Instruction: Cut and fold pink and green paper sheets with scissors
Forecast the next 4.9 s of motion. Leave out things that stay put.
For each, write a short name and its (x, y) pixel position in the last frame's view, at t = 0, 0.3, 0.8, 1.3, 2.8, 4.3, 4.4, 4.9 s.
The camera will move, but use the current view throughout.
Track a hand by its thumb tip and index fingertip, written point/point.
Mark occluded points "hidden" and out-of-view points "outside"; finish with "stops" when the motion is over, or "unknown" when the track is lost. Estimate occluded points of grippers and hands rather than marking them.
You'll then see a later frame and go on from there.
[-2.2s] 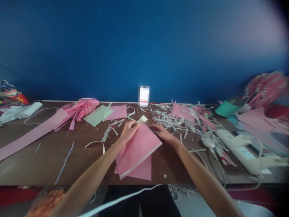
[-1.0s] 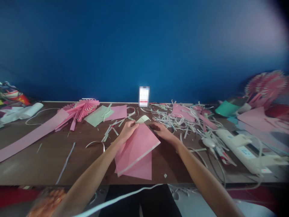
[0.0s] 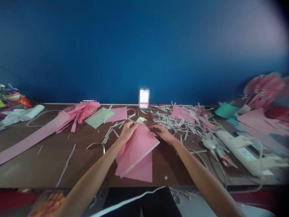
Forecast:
pink paper sheet with pale edge strips: (137, 148) (137, 148) (137, 149) (137, 148) (135, 151) (139, 150) (138, 149) (139, 157)
left hand: (138, 124)/(137, 128) (138, 124)/(137, 128) (139, 125)/(136, 129) (139, 125)/(138, 129) (138, 124)/(138, 127) (138, 126)/(139, 120) (136, 122)/(139, 119) (144, 130)/(146, 128)
right hand: (151, 133)/(149, 131) (151, 133)/(149, 130) (151, 133)/(149, 131) (151, 134)/(148, 131) (150, 136)/(147, 133) (150, 131)/(149, 123) (151, 130)/(151, 120) (149, 133)/(148, 123)

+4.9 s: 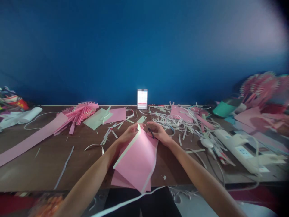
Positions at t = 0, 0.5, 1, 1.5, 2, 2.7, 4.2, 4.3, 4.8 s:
pink paper sheet with pale edge strips: (138, 158) (130, 140) (143, 151) (144, 150) (143, 152) (142, 152) hidden hidden hidden
black-handled scissors: (150, 131) (155, 130) (154, 134) (154, 133) (153, 135) (152, 137) (155, 125) (155, 125) (154, 127)
left hand: (142, 131)/(144, 129) (135, 128)/(136, 129) (136, 124)/(138, 126) stops
right hand: (148, 134)/(147, 124) (153, 128)/(151, 125) (151, 134)/(149, 132) (150, 137)/(148, 133) (148, 137)/(147, 134) (148, 137)/(145, 134) (153, 130)/(151, 123) (153, 129)/(152, 122) (150, 130)/(151, 124)

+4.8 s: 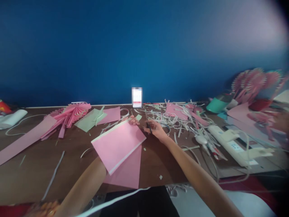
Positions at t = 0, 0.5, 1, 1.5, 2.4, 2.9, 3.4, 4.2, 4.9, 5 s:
pink paper sheet with pale edge strips: hidden (126, 145) (137, 161) (129, 157) (127, 161) stops
plain pink paper sheet: (127, 171) (127, 171) (105, 150) (106, 140) stops
white tape backing strip: hidden hidden (152, 156) (146, 152) (141, 160) stops
right hand: (145, 130)/(146, 123) (146, 129)/(147, 122) (144, 132)/(145, 125) (147, 127)/(149, 122) (152, 127)/(150, 126) (147, 134)/(140, 133) (145, 135)/(140, 134) (146, 136)/(139, 134) (145, 136)/(138, 132) (145, 136)/(137, 131)

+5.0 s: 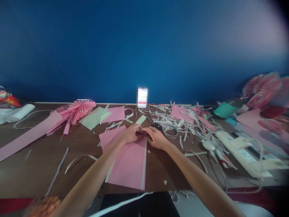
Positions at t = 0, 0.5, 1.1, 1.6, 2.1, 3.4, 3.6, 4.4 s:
pink paper sheet with pale edge strips: (129, 163) (129, 163) (129, 163) (130, 163) (129, 163) (130, 161) (130, 162) (136, 149)
white tape backing strip: (144, 163) (144, 163) (144, 163) (144, 163) (144, 163) (145, 162) (146, 163) (157, 131)
left hand: (142, 135)/(143, 136) (142, 136)/(143, 136) (143, 136)/(145, 136) (143, 136)/(144, 136) (143, 136)/(144, 136) (142, 136)/(144, 136) (142, 135)/(144, 136) (140, 128)/(140, 128)
right hand: (149, 138)/(141, 132) (148, 139)/(140, 129) (149, 138)/(141, 126) (150, 138)/(142, 126) (150, 138)/(142, 126) (150, 138)/(142, 131) (152, 137)/(144, 132) (171, 125)/(165, 117)

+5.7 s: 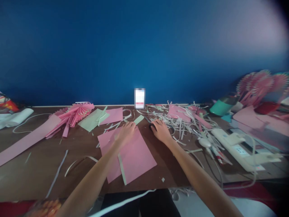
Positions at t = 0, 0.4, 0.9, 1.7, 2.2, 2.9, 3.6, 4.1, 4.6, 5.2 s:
pink paper sheet with pale edge strips: (135, 154) (135, 159) (135, 165) (137, 159) (137, 159) (140, 159) stops
small light green paper piece: (139, 119) (142, 124) (147, 127) (152, 125) (148, 131) (149, 137) (149, 136) (148, 136) stops
left hand: (136, 128)/(136, 129) (141, 132)/(140, 134) (145, 135)/(144, 136) (140, 130)/(141, 132) (137, 130)/(140, 132) (137, 127)/(140, 130) (137, 127)/(138, 132) stops
right hand: (153, 126)/(151, 124) (152, 126)/(151, 123) (147, 130)/(146, 123) (153, 124)/(154, 117) (147, 127)/(147, 123) (145, 132)/(143, 129) (145, 131)/(144, 129) (144, 132)/(143, 129) stops

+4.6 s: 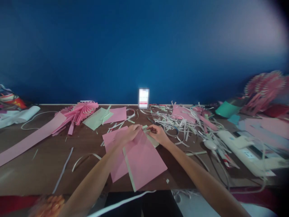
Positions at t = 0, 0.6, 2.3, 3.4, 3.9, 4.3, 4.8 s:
pink paper sheet with pale edge strips: (143, 159) (144, 159) (143, 129) hidden (138, 125) (139, 125) (145, 126)
black-handled scissors: hidden hidden hidden (161, 121) (156, 129) (156, 128) (160, 126)
small light green paper piece: (152, 137) (151, 137) (138, 113) hidden (152, 126) (153, 129) (158, 133)
left hand: (141, 126)/(141, 132) (141, 127)/(142, 131) (129, 117)/(129, 118) unknown
right hand: (148, 132)/(147, 130) (148, 134)/(147, 130) (166, 120)/(165, 115) (162, 120)/(164, 114) (154, 128)/(158, 120) (154, 127)/(159, 119) (159, 124)/(163, 118)

